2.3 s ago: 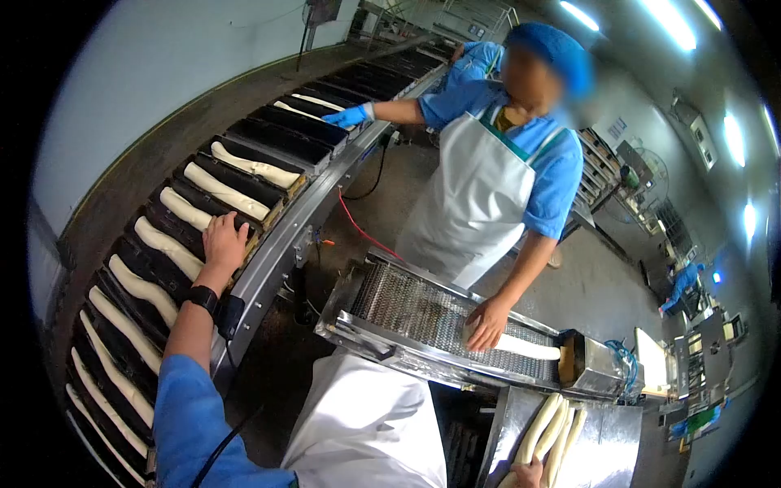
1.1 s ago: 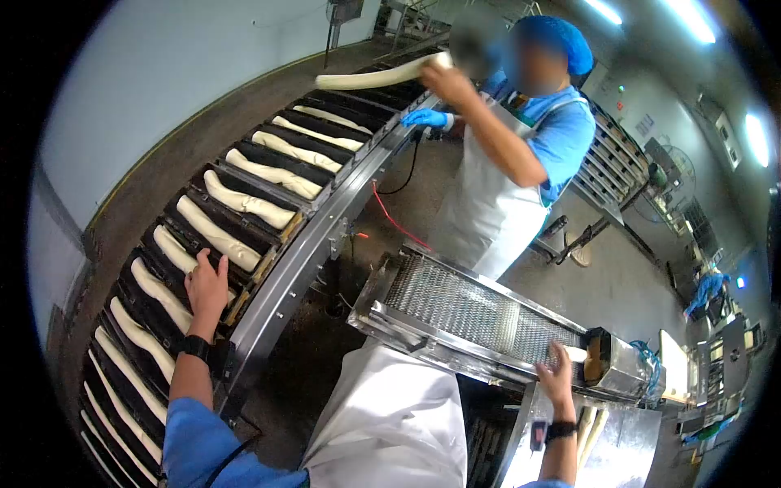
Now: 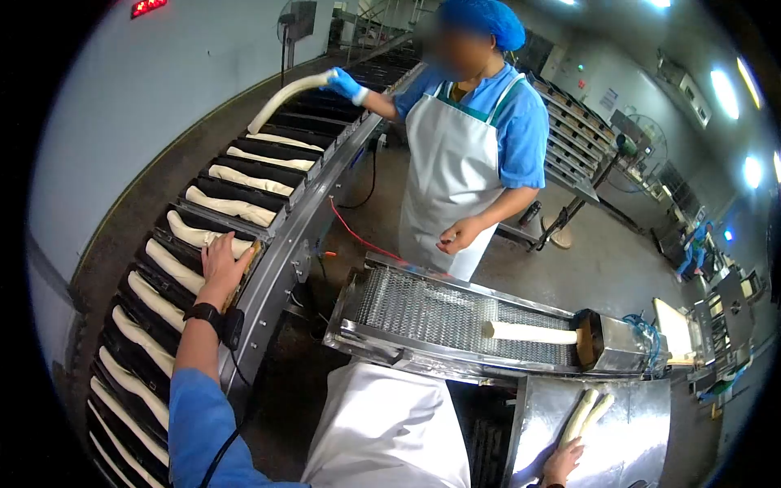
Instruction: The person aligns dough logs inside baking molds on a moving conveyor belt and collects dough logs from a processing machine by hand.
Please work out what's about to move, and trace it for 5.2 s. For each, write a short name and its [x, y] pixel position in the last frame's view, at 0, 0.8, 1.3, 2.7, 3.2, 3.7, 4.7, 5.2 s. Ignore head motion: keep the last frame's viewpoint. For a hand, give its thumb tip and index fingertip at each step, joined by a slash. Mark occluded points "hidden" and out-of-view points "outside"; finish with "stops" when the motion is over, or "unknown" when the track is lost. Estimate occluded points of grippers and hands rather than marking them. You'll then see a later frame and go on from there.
long pale dough log: [531, 333] [478, 323] [540, 366] [585, 407] [575, 413] [567, 422] [573, 420] [578, 422]
left hand: [249, 251]/[231, 233] [252, 254]/[242, 264] [254, 244]/[243, 255] [251, 242]/[239, 252] [253, 241]/[241, 253] [254, 242]/[242, 253] [251, 239]/[240, 248] [255, 242]/[243, 256]
right hand: [553, 456]/[578, 441] [453, 337]/[449, 324] [571, 399]/[584, 391] [566, 332]/[584, 329] [561, 420]/[590, 408] [550, 452]/[576, 443] [559, 439]/[581, 421] [557, 409]/[568, 397]

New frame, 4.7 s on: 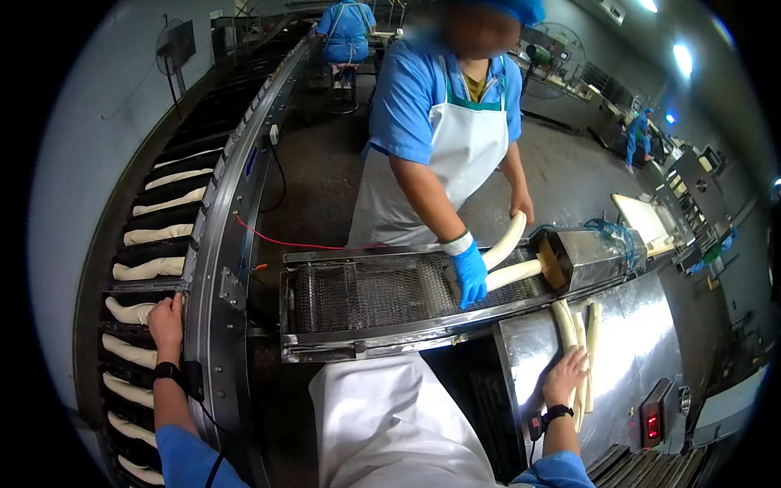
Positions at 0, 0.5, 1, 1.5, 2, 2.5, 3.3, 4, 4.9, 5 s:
long pale dough log: hidden hidden [532, 277] [532, 277] [512, 277] [501, 279] [563, 355] [574, 347] stops
left hand: [175, 294]/[170, 306] [178, 296]/[176, 313] [179, 295]/[176, 313] [181, 296]/[180, 314] [180, 298]/[179, 315] [179, 296]/[177, 314] [173, 315]/[171, 334] [157, 380]/[151, 378] [185, 252]/[175, 237] [184, 242]/[167, 232]
right hand: [561, 372]/[577, 347] [547, 342]/[554, 326] [549, 344]/[558, 319] [538, 330]/[552, 306] [482, 301]/[474, 278] [469, 294]/[467, 285] [576, 407]/[582, 406] [605, 385]/[624, 393] [567, 402]/[602, 369] [565, 397]/[599, 368]

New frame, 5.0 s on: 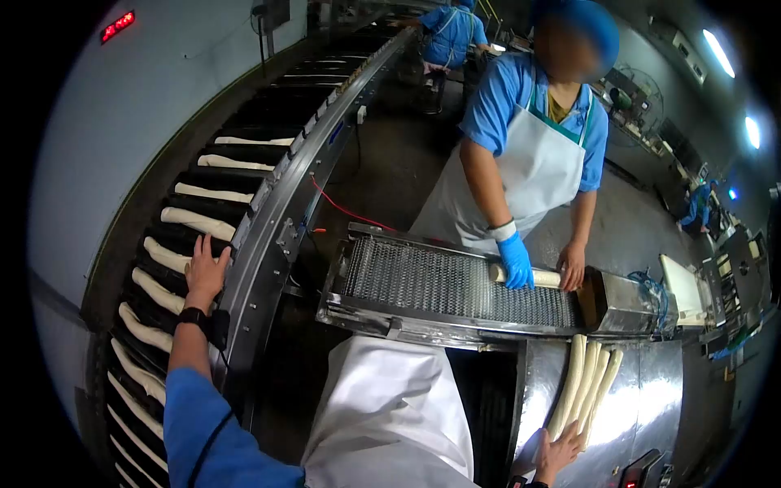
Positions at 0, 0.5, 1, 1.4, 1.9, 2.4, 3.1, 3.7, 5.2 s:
long pale dough log: [585, 387] [584, 377] [575, 381] [569, 352] [362, 43] [233, 119] stops
long pale dough log: [571, 386] [569, 372] [556, 367] [543, 333] [367, 66] [208, 127] stops
left hand: [226, 249]/[207, 233] [204, 235]/[198, 209] [213, 160]/[194, 156] [196, 161]/[178, 146] [235, 120]/[225, 114] [245, 92]/[241, 83] [312, 87]/[296, 79] [323, 107]/[333, 95] [334, 94]/[343, 84]
right hand: [542, 434]/[578, 420] [537, 415]/[566, 401] [520, 421]/[551, 419] [527, 356]/[531, 351] outside [372, 118]/[377, 117] [404, 149]/[417, 151] [468, 214]/[487, 210] [512, 205]/[554, 225]

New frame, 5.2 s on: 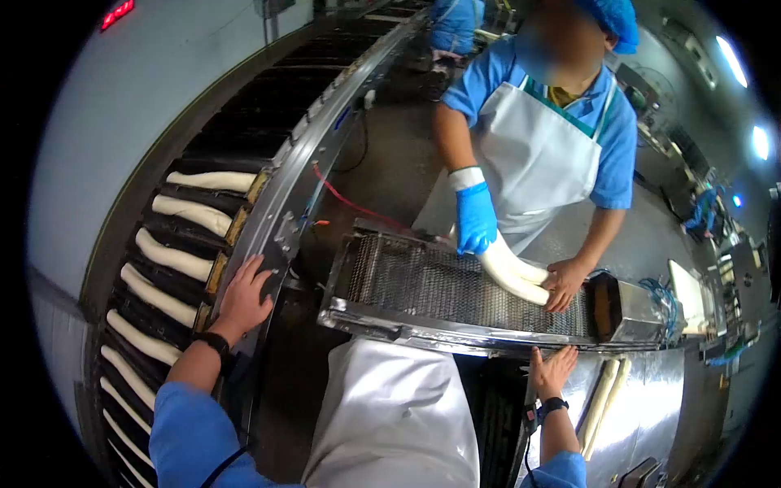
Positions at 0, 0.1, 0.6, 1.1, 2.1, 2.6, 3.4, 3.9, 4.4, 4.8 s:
pair of pale dough logs: [603, 404] [603, 404] [603, 404] [596, 394] [300, 81] [207, 159] stops
long pale dough log: hidden hidden hidden hidden hidden hidden [582, 329] [582, 329] [582, 329] [568, 314]
left hand: [265, 297]/[266, 272] [268, 299]/[268, 274] [272, 298]/[272, 273] [273, 294]/[273, 268] [217, 249]/[171, 226] [217, 249]/[178, 225] [221, 244]/[194, 220] [230, 231]/[225, 218] [227, 230]/[220, 220] [228, 233]/[221, 229]
right hand: [535, 349]/[571, 346] [536, 349]/[571, 346] [556, 359]/[576, 348] [569, 434]/[578, 433] [322, 25]/[311, 52] [459, 326]/[454, 304] [533, 342]/[552, 341] [531, 337]/[550, 342] [531, 336]/[556, 312] [511, 314]/[518, 299]

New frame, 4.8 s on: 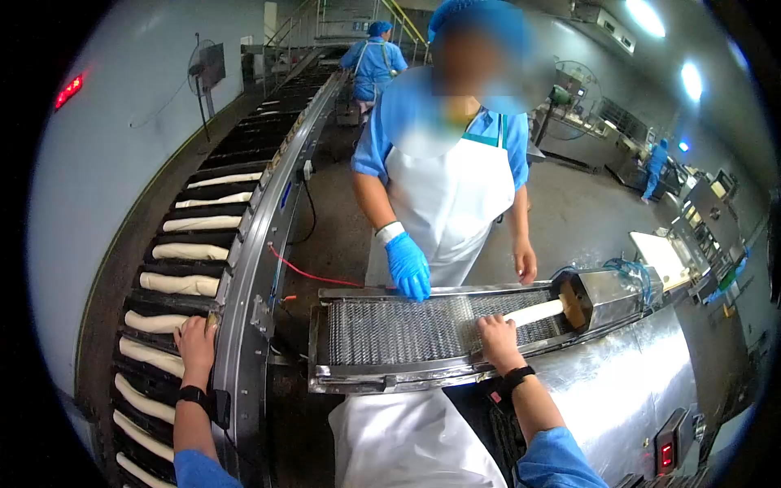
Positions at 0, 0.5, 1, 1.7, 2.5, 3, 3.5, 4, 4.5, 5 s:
long pale dough log: [522, 317] [526, 327] [621, 366] [586, 366] [614, 368] stops
left hand: [212, 330]/[206, 327] [212, 332]/[205, 327] [205, 326]/[197, 322] [206, 327]/[198, 322] [194, 321]/[185, 315] [196, 325]/[188, 322] [202, 328]/[195, 329] [202, 328]/[195, 328] [199, 325]/[191, 333] [199, 330]/[189, 337]
right hand: [482, 342]/[482, 327] [534, 362]/[543, 346] [697, 309]/[701, 266] [555, 356]/[567, 337] [522, 375]/[546, 353] [522, 377]/[548, 351] [659, 330]/[659, 318] [628, 360]/[624, 352] [558, 379]/[552, 372] [553, 376]/[548, 370]

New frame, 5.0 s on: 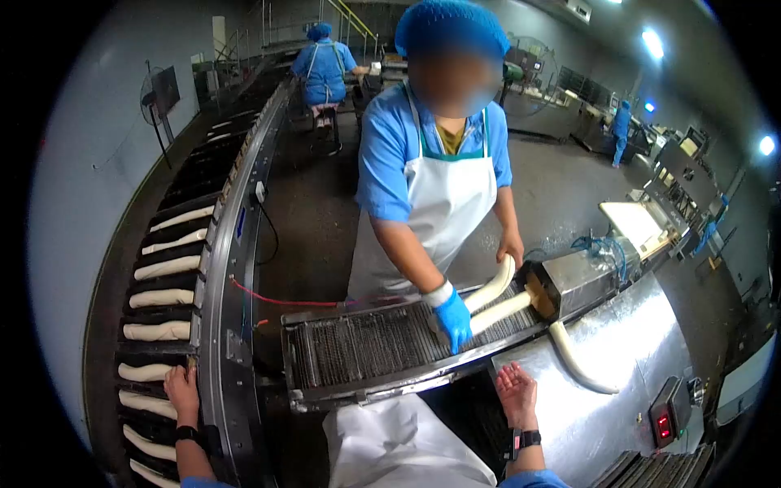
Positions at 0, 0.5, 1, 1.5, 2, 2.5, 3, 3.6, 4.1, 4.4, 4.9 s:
long pale dough log: [574, 365] [574, 365] [574, 365] [576, 357] [561, 367] [553, 373] [537, 400] [128, 324] [126, 362] stops
left hand: [192, 372]/[186, 380] [193, 370]/[188, 373] [199, 391]/[192, 395] [190, 415]/[195, 428] [157, 386]/[149, 398] [174, 427]/[148, 424] [197, 377]/[172, 361] [195, 396]/[180, 381] [204, 439]/[187, 422] [201, 444]/[188, 441] [196, 364]/[180, 352]
right hand: [519, 370]/[514, 363] [513, 348]/[510, 340] [529, 326]/[534, 310] [583, 385]/[590, 372] [562, 397]/[575, 382] [551, 392]/[557, 384] [551, 381]/[543, 380] [192, 294]/[189, 274] [353, 403]/[328, 368] [476, 378]/[467, 362] [464, 378]/[458, 364]

